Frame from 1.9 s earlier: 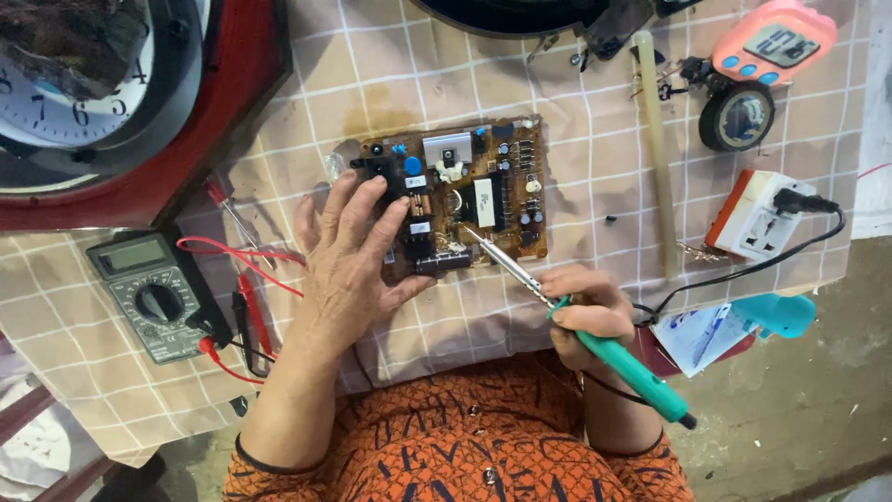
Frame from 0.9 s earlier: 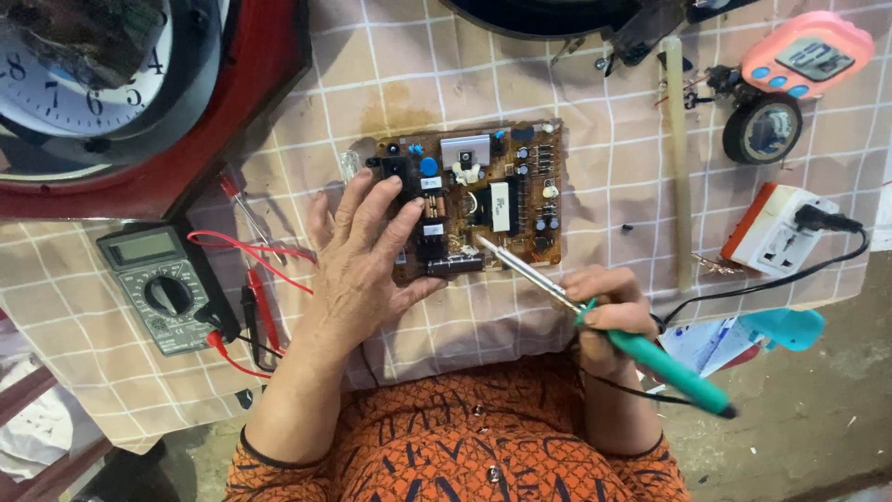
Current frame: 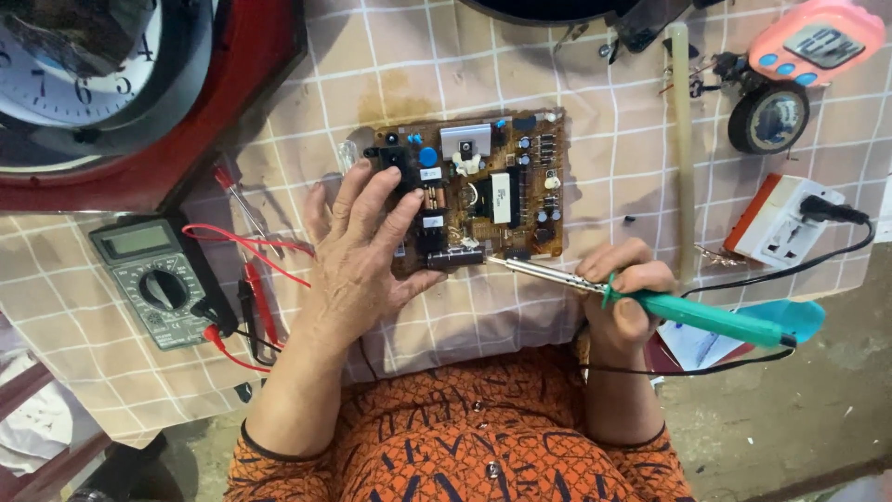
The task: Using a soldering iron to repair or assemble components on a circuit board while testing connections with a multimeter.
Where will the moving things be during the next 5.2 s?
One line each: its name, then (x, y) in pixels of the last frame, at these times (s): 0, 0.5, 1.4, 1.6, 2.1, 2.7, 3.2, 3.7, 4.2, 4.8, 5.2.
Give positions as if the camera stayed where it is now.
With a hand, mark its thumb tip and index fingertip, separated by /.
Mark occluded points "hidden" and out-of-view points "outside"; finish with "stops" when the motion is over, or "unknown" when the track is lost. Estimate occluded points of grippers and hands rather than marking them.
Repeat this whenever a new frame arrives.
green-handled soldering iron: (630, 297) (624, 295) (624, 319) (604, 309) (566, 280) (569, 289) (580, 309) (594, 283) (600, 261) (568, 264) (574, 267)
clear and yellow tester screwdriver: (351, 176) (351, 176) (351, 176) (351, 176) (351, 176) (331, 223) (273, 276) (300, 241) (245, 242) (291, 232) (284, 227)
left hand: (450, 272)/(418, 196) (447, 271)/(419, 195) (409, 278)/(370, 192) (408, 277)/(371, 193) (410, 275)/(373, 191) (342, 230)/(323, 182) (285, 260)/(255, 222) (327, 220)/(280, 204) (302, 230)/(257, 226) (327, 214)/(295, 209) (317, 211)/(286, 207)
right hand: (620, 297)/(618, 290) (619, 298)/(612, 288) (633, 335)/(626, 312) (604, 313)/(603, 303) (567, 288)/(564, 273) (560, 299)/(563, 283) (567, 317)/(570, 305) (584, 294)/(584, 278) (620, 285)/(608, 259) (567, 284)/(566, 261) (572, 282)/(572, 263)

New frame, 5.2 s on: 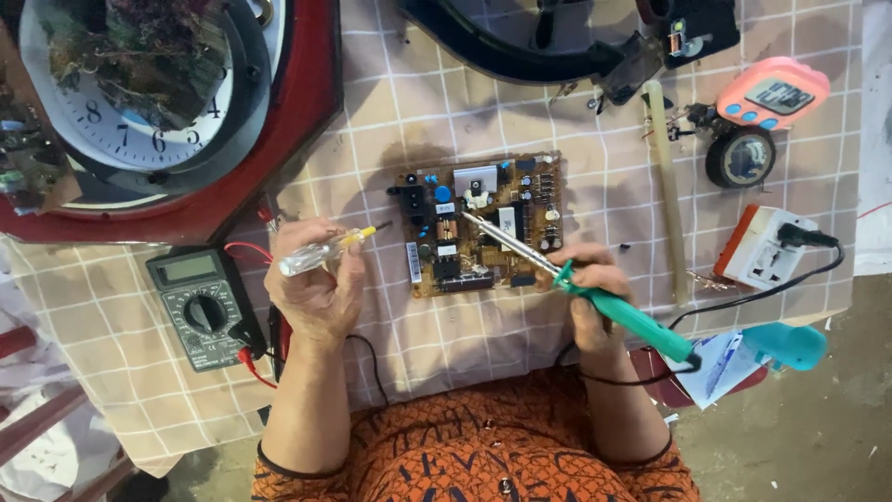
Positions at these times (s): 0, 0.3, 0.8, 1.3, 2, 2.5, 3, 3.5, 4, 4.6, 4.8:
green-handled soldering iron: (577, 286) (580, 304) (538, 319) (583, 296) (576, 283) (609, 267) (624, 254) (629, 230) (622, 260) (587, 266) (591, 265)
right hand: (576, 299)/(575, 283) (578, 321)/(579, 306) (516, 325)/(521, 324) (576, 315)/(574, 296) (564, 297)/(573, 284) (621, 276)/(619, 266) (636, 256)/(632, 243) (635, 231)/(630, 217) (621, 276)/(627, 261) (574, 277)/(583, 268) (573, 272)/(582, 263)

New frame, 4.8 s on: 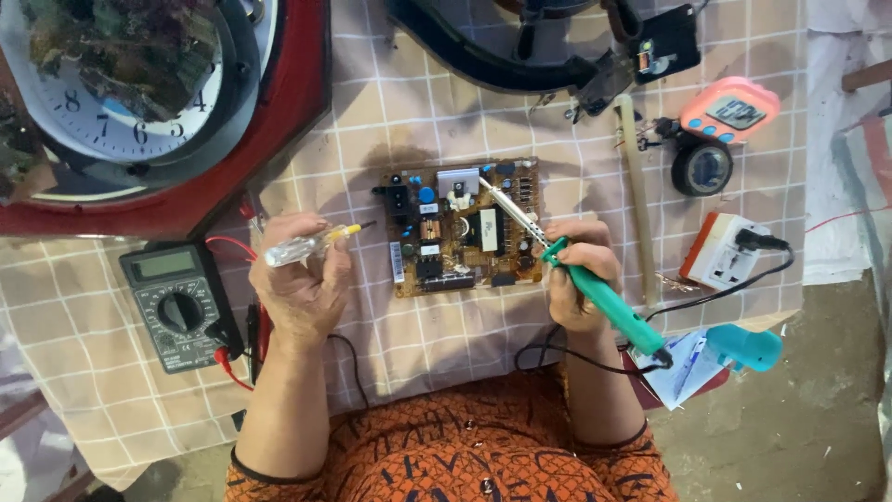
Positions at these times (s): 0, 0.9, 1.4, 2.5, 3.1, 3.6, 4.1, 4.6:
green-handled soldering iron: (567, 264) (604, 225) (615, 216) stops
clear and yellow tester screwdriver: (318, 241) (326, 270) (397, 298) (295, 259) (338, 229) (365, 178) (365, 175) (351, 180)
left hand: (338, 234)/(318, 226) (348, 263)/(329, 254) (397, 294)/(396, 282) (323, 247)/(313, 236) (344, 253)/(329, 251) (385, 197)/(377, 199) (390, 195)/(385, 183) (385, 184)/(369, 126)
right hand: (552, 267)/(560, 259) (620, 231)/(593, 235) (466, 360)/(463, 337) (508, 231)/(497, 213) stops

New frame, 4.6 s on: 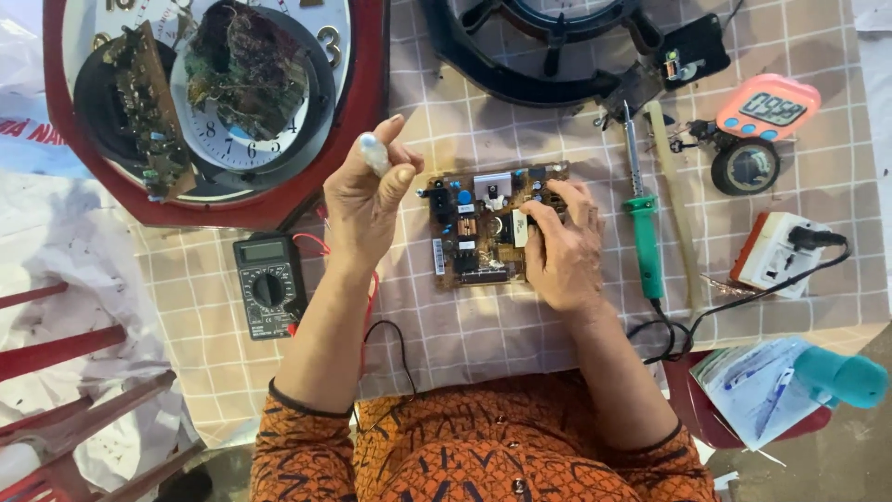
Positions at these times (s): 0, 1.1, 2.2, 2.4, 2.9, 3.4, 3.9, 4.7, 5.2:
clear and yellow tester screwdriver: (386, 163) (404, 173) (403, 171) (395, 170) (385, 172) (397, 172) stops
left hand: (411, 166)/(400, 122) (437, 175)/(403, 128) (404, 171)/(399, 137) (401, 168)/(386, 142) (395, 171)/(388, 144) (397, 170)/(400, 147) (402, 176)/(402, 152) (416, 180)/(399, 161) (414, 182)/(402, 158)
right hand: (534, 227)/(523, 208) (535, 227)/(522, 210) (589, 221)/(578, 216) (576, 264)/(564, 252) (579, 255)/(572, 241) stops

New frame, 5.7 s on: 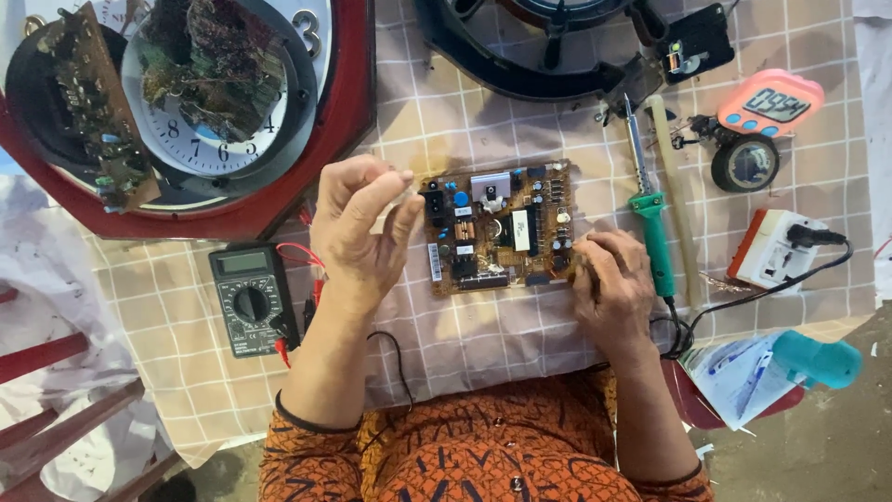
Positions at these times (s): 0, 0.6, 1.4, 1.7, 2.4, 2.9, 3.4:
left hand: (417, 197)/(410, 173) (417, 197)/(412, 172) (429, 206)/(410, 174) (413, 195)/(413, 175) (417, 201)/(398, 169) (399, 189)/(400, 166) (386, 181)/(413, 196)

